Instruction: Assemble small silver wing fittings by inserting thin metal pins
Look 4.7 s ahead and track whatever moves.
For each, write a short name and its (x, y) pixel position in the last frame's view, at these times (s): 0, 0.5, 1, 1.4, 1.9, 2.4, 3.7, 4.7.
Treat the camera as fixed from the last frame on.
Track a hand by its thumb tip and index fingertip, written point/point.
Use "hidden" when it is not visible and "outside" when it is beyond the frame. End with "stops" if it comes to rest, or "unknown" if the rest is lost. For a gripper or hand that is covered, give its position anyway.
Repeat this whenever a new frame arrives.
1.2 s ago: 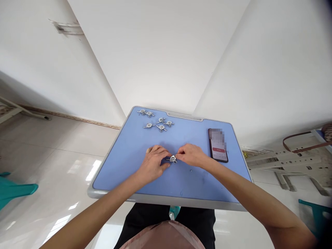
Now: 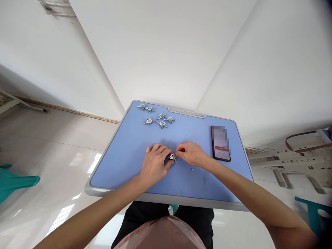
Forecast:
thin metal pin tool: hidden hidden (208, 165) (207, 170) (209, 174) (190, 152) (179, 151) (181, 156)
right hand: (176, 153)/(177, 157) (177, 154)/(177, 157) (202, 149)/(194, 148) (214, 166)/(206, 159) (218, 173)/(219, 179) (191, 154)/(189, 151) (176, 155)/(177, 158) (183, 157)/(180, 157)

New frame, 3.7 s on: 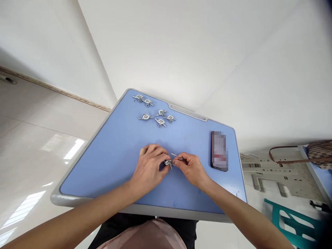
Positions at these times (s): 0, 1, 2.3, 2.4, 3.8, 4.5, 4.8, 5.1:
thin metal pin tool: (177, 156) (178, 162) (173, 163) (172, 164) (180, 162) (177, 161) stops
right hand: (174, 161)/(174, 165) (180, 163)/(177, 162) (173, 162)/(172, 164) (174, 162)/(172, 163) (188, 161)/(185, 162) (179, 160)/(184, 162) (188, 166)/(184, 161) (179, 159)/(186, 158)

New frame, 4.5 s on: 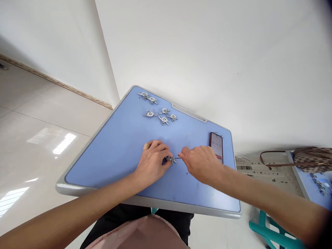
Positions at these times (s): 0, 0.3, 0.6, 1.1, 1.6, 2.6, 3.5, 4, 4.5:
thin metal pin tool: (179, 158) (179, 158) (178, 158) (179, 158) (177, 158) (191, 162) (189, 169) (178, 155) (184, 147)
tiny metal screw: (187, 174) (187, 174) (187, 174) (187, 174) (187, 174) (187, 174) (178, 169) hidden hidden
right hand: (182, 156)/(186, 159) (190, 162)/(186, 158) (182, 155)/(188, 155) (184, 159)/(188, 157) (182, 159)/(189, 157) (203, 169)/(198, 163) (180, 166)/(178, 168) (171, 158)/(171, 160) (175, 149)/(177, 153)

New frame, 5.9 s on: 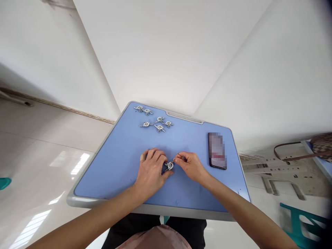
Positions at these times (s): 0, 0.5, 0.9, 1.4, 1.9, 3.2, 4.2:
thin metal pin tool: (182, 157) (184, 154) (180, 156) (178, 162) (173, 160) (173, 165) hidden
left hand: (170, 169)/(167, 163) (170, 166)/(168, 164) (166, 165)/(168, 164) (165, 166)/(168, 165) stops
right hand: (175, 159)/(177, 165) (175, 156)/(177, 162) (173, 159)/(175, 165) (171, 162)/(174, 169) (168, 163)/(172, 169) (180, 166)/(181, 165) (178, 161)/(176, 165)

